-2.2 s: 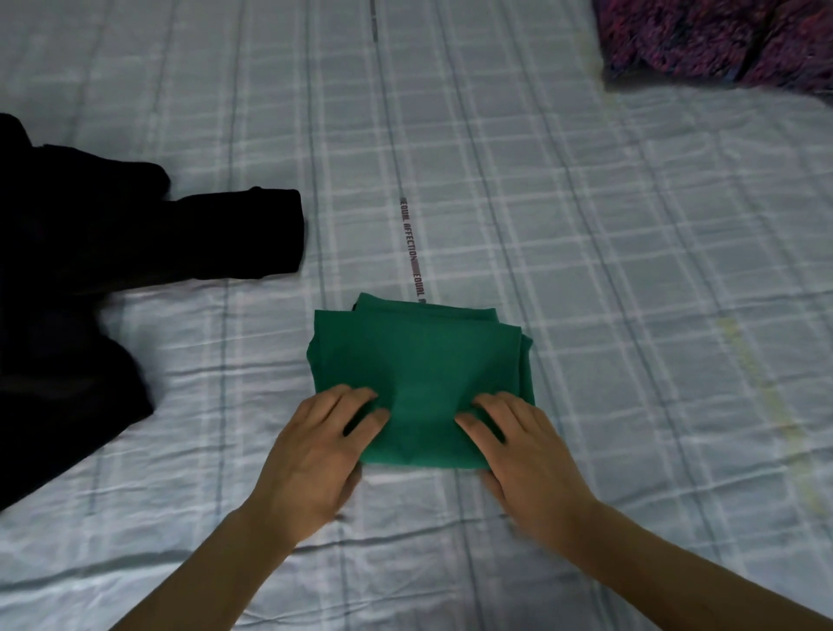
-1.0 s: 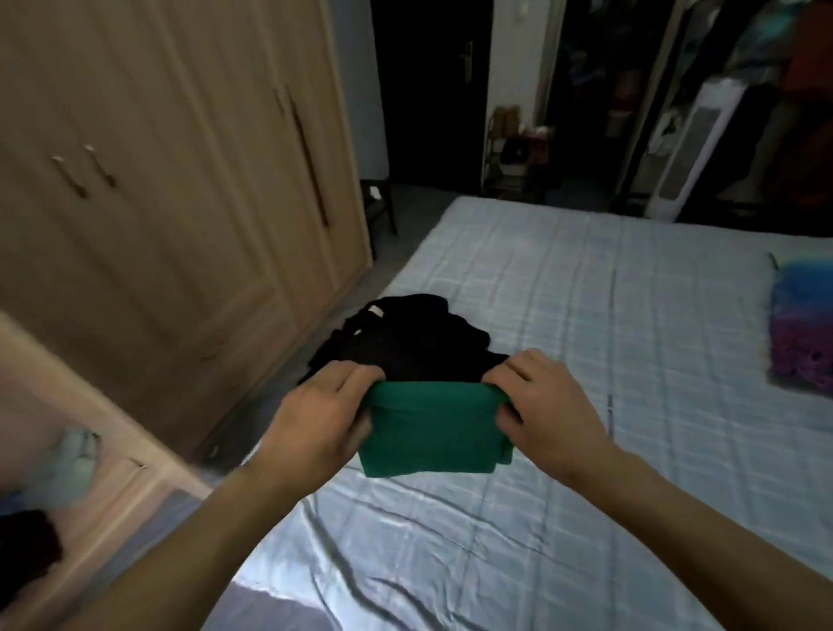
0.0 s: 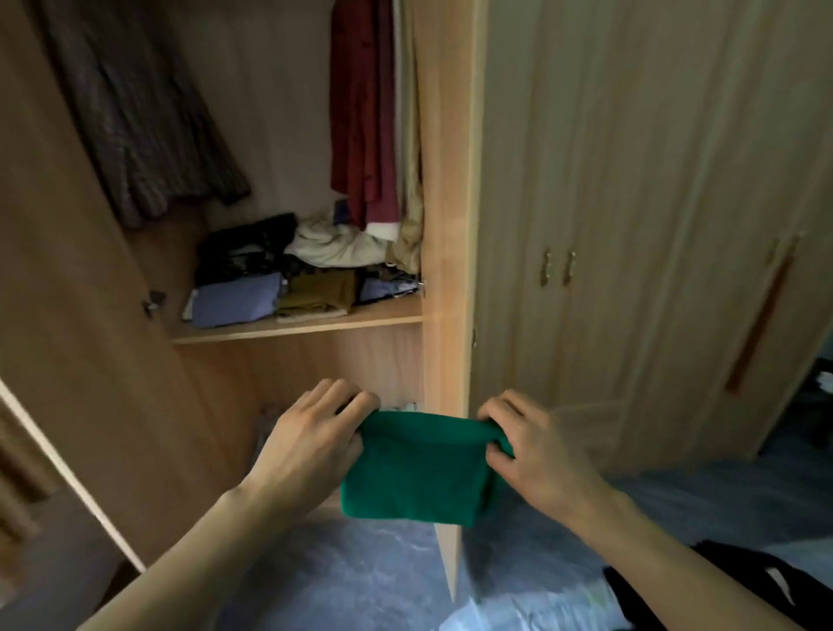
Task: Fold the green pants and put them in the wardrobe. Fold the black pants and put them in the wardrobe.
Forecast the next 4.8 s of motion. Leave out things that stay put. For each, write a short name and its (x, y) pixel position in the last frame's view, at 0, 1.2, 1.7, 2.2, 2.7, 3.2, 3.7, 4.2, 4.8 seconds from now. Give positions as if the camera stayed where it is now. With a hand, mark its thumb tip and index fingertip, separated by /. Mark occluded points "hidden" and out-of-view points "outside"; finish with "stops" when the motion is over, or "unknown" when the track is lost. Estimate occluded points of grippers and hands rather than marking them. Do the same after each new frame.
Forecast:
green pants: (423, 466) (288, 288) (300, 277) (312, 292) stops
left hand: (351, 440)/(370, 416) (245, 277)/(250, 267) (270, 259)/(273, 250) (294, 274)/(293, 269) (302, 289)/(299, 294) (301, 276)/(301, 269) (307, 268)/(305, 260) (299, 270)/(309, 265) (362, 333)/(385, 322)
right hand: (491, 449)/(485, 431) (320, 270)/(314, 261) (323, 253)/(320, 242) (324, 270)/(328, 266) (315, 283)/(324, 282) (321, 276)/(327, 275) (336, 266)/(343, 257) (341, 270)/(358, 258) (407, 365)/(451, 343)

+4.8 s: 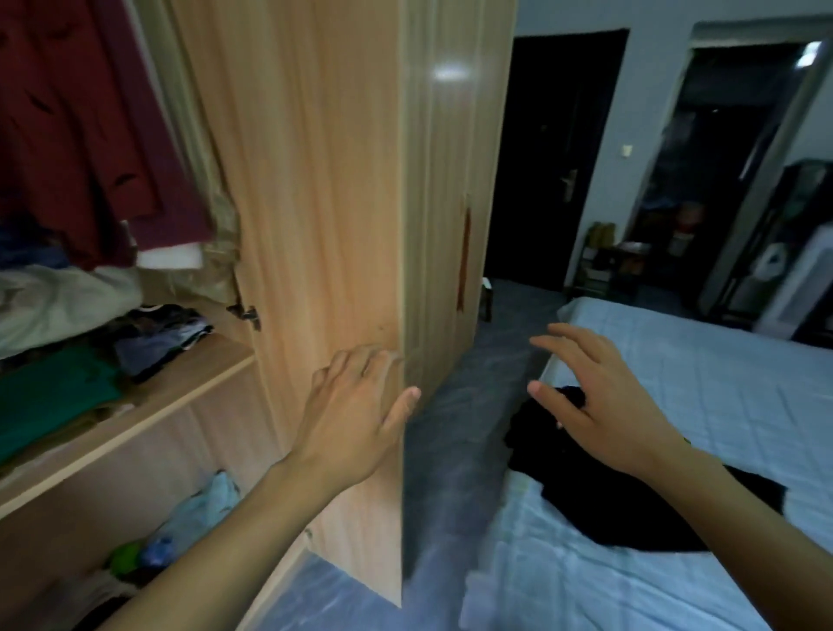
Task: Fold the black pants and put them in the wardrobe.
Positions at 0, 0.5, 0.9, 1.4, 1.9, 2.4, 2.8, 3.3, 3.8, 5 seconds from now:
black pants: (605, 488) (605, 488) (605, 488) (605, 488) (605, 488) (605, 488) (605, 488) (596, 464) (602, 460) outside
left hand: (411, 387)/(399, 362) (747, 473)/(709, 433) (773, 435)/(739, 409) (670, 417)/(647, 397) (673, 456)/(650, 437) (636, 460)/(617, 448) (614, 466)/(591, 450) (601, 451)/(604, 446) (603, 443)/(599, 426) (789, 440)/(809, 434)
right hand: (532, 383)/(531, 340) outside outside (799, 458)/(799, 427) (744, 452)/(735, 431) (685, 455)/(677, 437) (632, 470)/(628, 452) (620, 433)/(617, 414) (620, 434)/(617, 432) outside

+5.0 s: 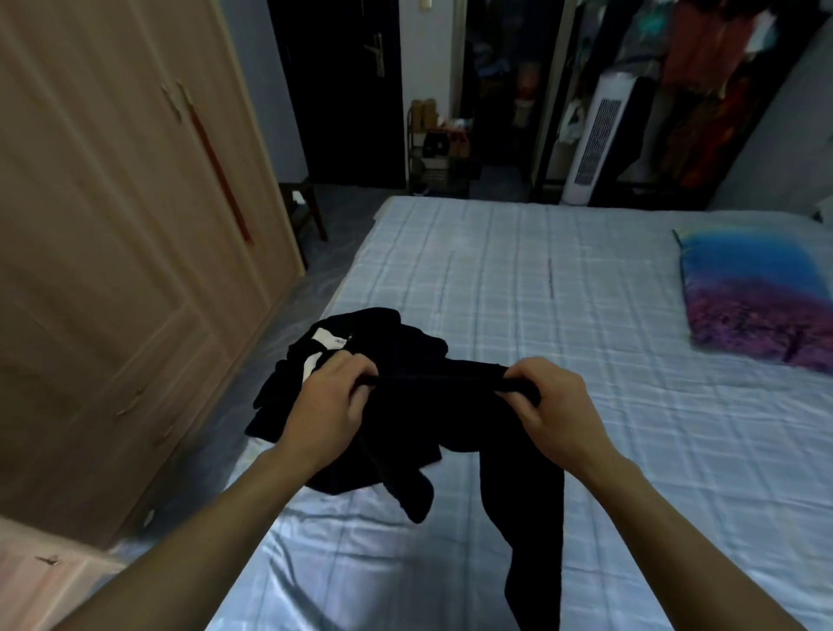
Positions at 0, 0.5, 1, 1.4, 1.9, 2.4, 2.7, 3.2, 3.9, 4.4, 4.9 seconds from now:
black pants: (462, 423) (465, 433) (470, 489) (407, 435) (363, 441) (364, 453) (365, 467) (368, 462) (419, 417) (471, 416) (512, 424)
left hand: (360, 389)/(373, 380) (401, 359)/(413, 360) (399, 439)/(407, 437) (343, 376)/(346, 370) (315, 408)/(315, 397) (350, 538)/(353, 499) (378, 564)/(370, 505) (359, 504)/(365, 480) (368, 373)/(378, 360) (401, 354)/(411, 348) (391, 343)/(421, 343)
right hand: (505, 391)/(505, 388) (603, 377)/(602, 371) (575, 424)/(566, 415) (471, 350)/(458, 346) (388, 390)/(382, 376) (398, 538)/(408, 516) (384, 570)/(403, 522) (409, 500)/(404, 491) (485, 365)/(476, 357) (590, 326)/(578, 315) (681, 360)/(673, 350)

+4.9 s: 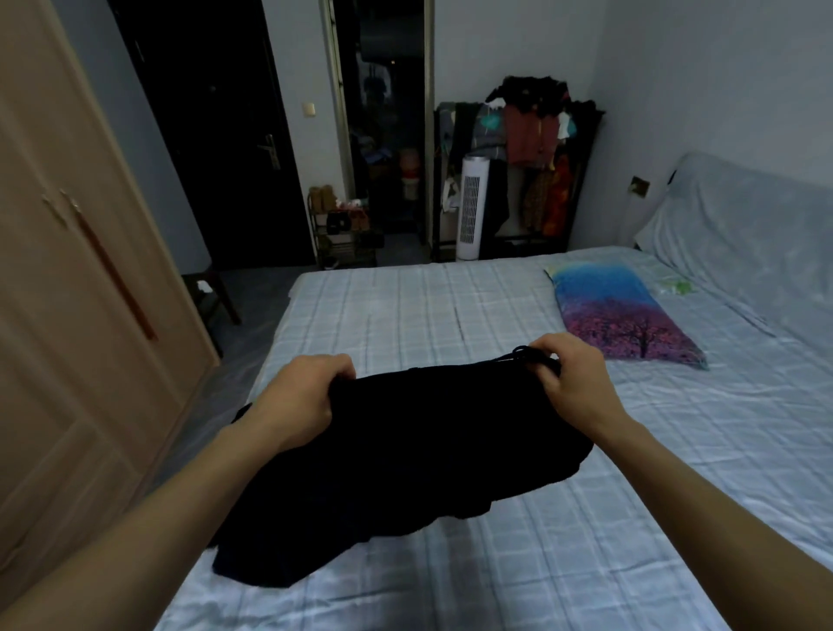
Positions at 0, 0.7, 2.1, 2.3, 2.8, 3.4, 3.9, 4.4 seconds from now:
black pants: (436, 445) (383, 431) (357, 428) (356, 430) (355, 401) (372, 323) (388, 287) (410, 173)
left hand: (323, 397)/(348, 392) (307, 434)/(309, 393) (259, 329)/(245, 328) (262, 327)/(248, 326) (255, 288)/(237, 286) (237, 156)/(212, 149) (222, 123)/(208, 94) outside
right hand: (536, 364)/(529, 358) (492, 341)/(486, 341) (510, 383)/(481, 392) (474, 428)/(482, 382) (500, 321)/(503, 329) (510, 237)/(496, 236) (523, 141)/(543, 123) outside

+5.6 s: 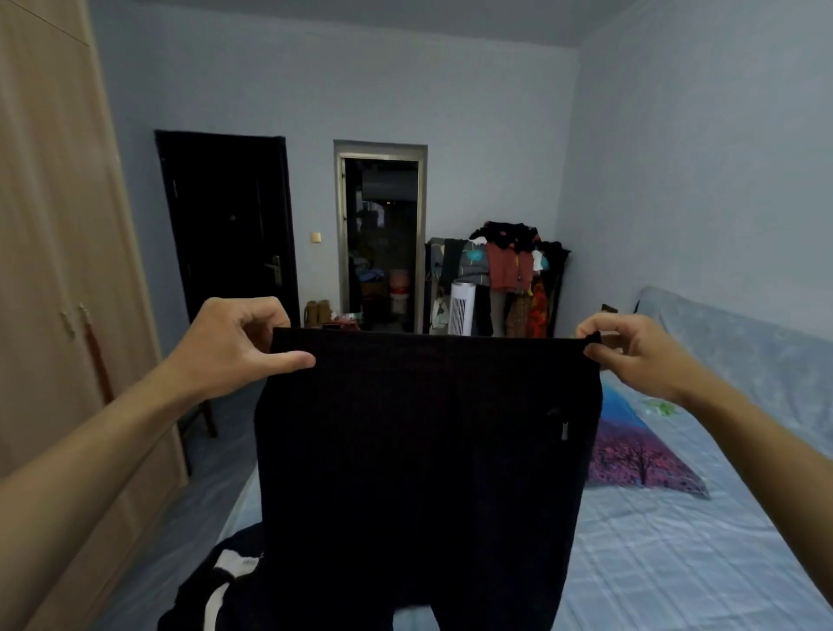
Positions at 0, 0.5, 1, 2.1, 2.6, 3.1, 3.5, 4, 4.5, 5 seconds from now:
black pants: (423, 488) (409, 516) (402, 548) (406, 595) (405, 583) (421, 602) (428, 614) (423, 603) (439, 595) (442, 598)
left hand: (311, 362)/(277, 345) (304, 354)/(287, 361) (298, 415)/(285, 395) (293, 475)/(306, 451) (294, 459)/(297, 456) (388, 453)/(374, 455) (440, 524)/(447, 474) (367, 550)/(358, 441) (402, 493)/(402, 462) (421, 459)/(419, 430)
right hand: (584, 349)/(577, 349) (560, 420)/(548, 425) (566, 458)/(563, 460) (568, 487)/(570, 477) (551, 477)/(547, 477) (461, 459)/(465, 463) (412, 482)/(423, 470) (451, 476)/(450, 470) (498, 455)/(494, 447) (517, 487)/(515, 458)

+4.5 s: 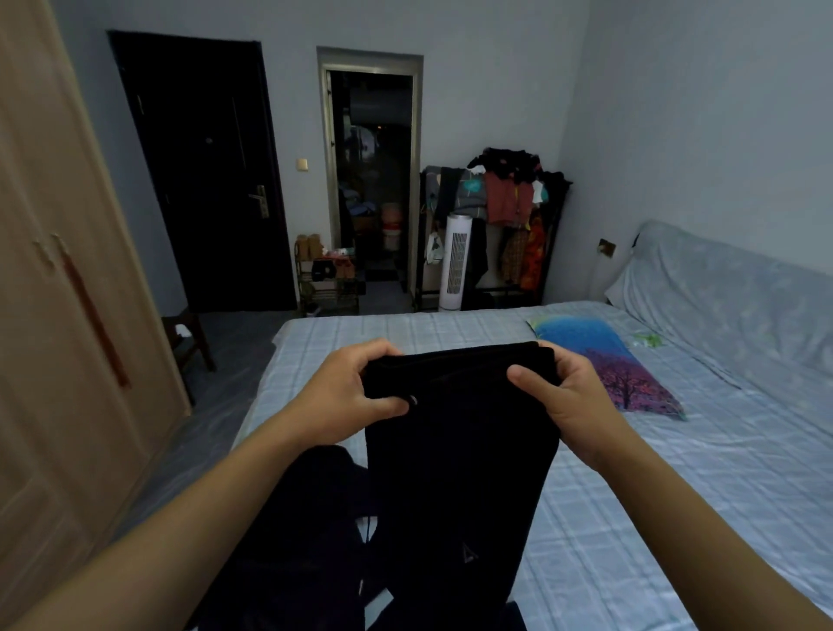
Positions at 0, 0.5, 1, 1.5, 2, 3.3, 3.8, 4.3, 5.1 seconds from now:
black pants: (449, 494) (451, 496) (495, 520) (475, 365) (529, 209) outside outside outside (491, 584)
left hand: (410, 406)/(411, 376) (430, 373)/(428, 345) (465, 426)/(467, 399) (455, 289)/(454, 274) (498, 87)/(493, 52) outside outside outside (464, 557)/(463, 541)
right hand: (509, 368)/(504, 361) (524, 400)/(523, 372) (554, 417)/(561, 403) (520, 300)/(524, 295) (606, 81)/(618, 57) outside outside outside (529, 557)/(525, 551)

